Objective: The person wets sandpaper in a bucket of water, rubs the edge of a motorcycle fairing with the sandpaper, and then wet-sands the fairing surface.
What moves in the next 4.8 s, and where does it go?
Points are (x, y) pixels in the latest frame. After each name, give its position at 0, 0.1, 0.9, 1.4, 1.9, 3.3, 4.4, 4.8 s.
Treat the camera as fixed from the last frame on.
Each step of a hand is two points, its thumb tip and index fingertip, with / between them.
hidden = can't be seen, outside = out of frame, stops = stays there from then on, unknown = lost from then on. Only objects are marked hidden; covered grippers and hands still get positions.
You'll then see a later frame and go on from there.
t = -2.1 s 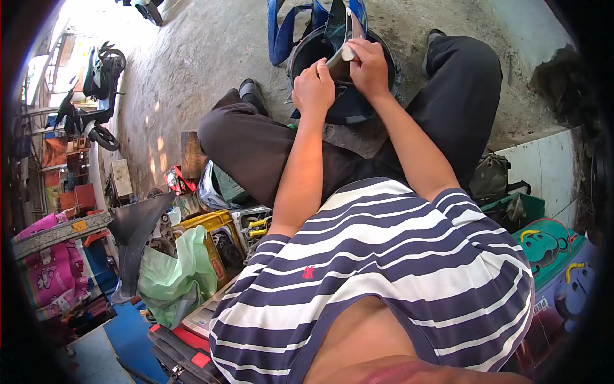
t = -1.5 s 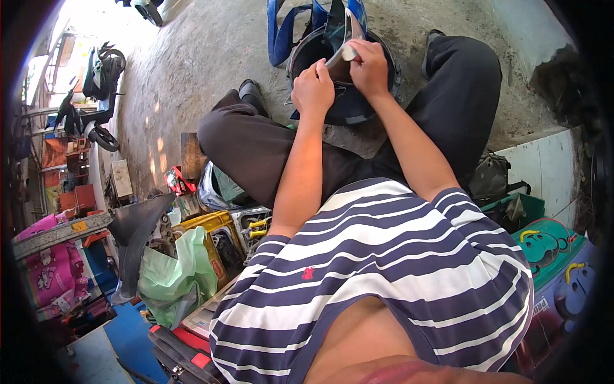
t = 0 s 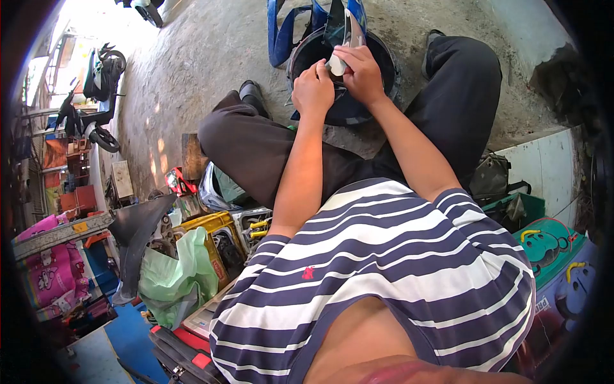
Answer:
folded pale sandpaper: (337, 65) (349, 55) (349, 57) (345, 58) (342, 60) (345, 56) stops
right hand: (345, 66)/(335, 52) (353, 58)/(347, 42) (355, 61)/(348, 47) (352, 60)/(345, 47) (352, 59)/(344, 46) (350, 59)/(342, 46) (353, 55)/(345, 43) (354, 57)/(347, 44)

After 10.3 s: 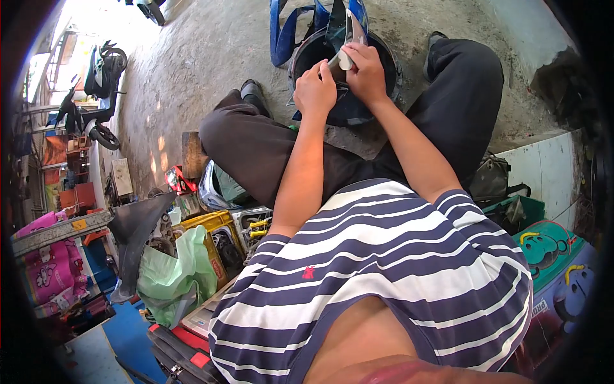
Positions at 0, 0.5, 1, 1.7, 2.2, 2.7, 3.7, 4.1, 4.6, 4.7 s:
folded pale sandpaper: (345, 60) (350, 53) (353, 51) (350, 57) (348, 56) (358, 49) (348, 58) (354, 50) stops

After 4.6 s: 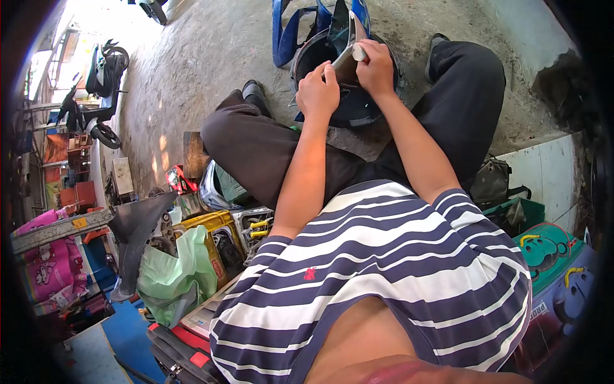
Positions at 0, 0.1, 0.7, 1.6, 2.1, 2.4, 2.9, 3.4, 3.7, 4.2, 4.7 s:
folded pale sandpaper: (358, 52) (355, 55) (352, 56) (349, 59) (353, 54) (352, 55) (353, 53) (354, 53) (356, 52) (349, 57) (347, 61)

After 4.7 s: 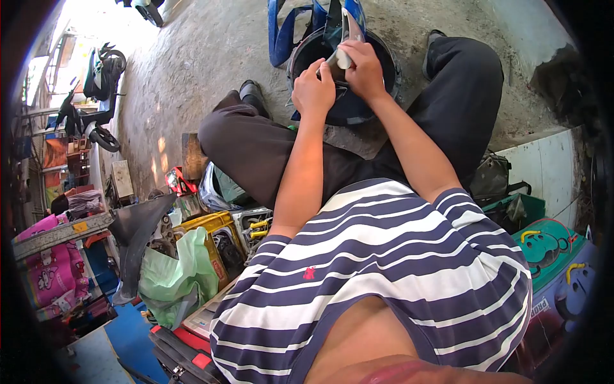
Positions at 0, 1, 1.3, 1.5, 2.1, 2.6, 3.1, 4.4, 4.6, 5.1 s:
folded pale sandpaper: (343, 59) (352, 50) (351, 51) (346, 57) (345, 58) (348, 56) (356, 50) (344, 61) (354, 52) (355, 51)
right hand: (351, 61)/(341, 47) (357, 54)/(349, 40) (356, 56)/(348, 41) (353, 61)/(344, 46) (353, 62)/(344, 47) (354, 59)/(346, 45) (358, 54)/(351, 40) (350, 59)/(343, 45) (356, 53)/(352, 40) (356, 54)/(353, 41)

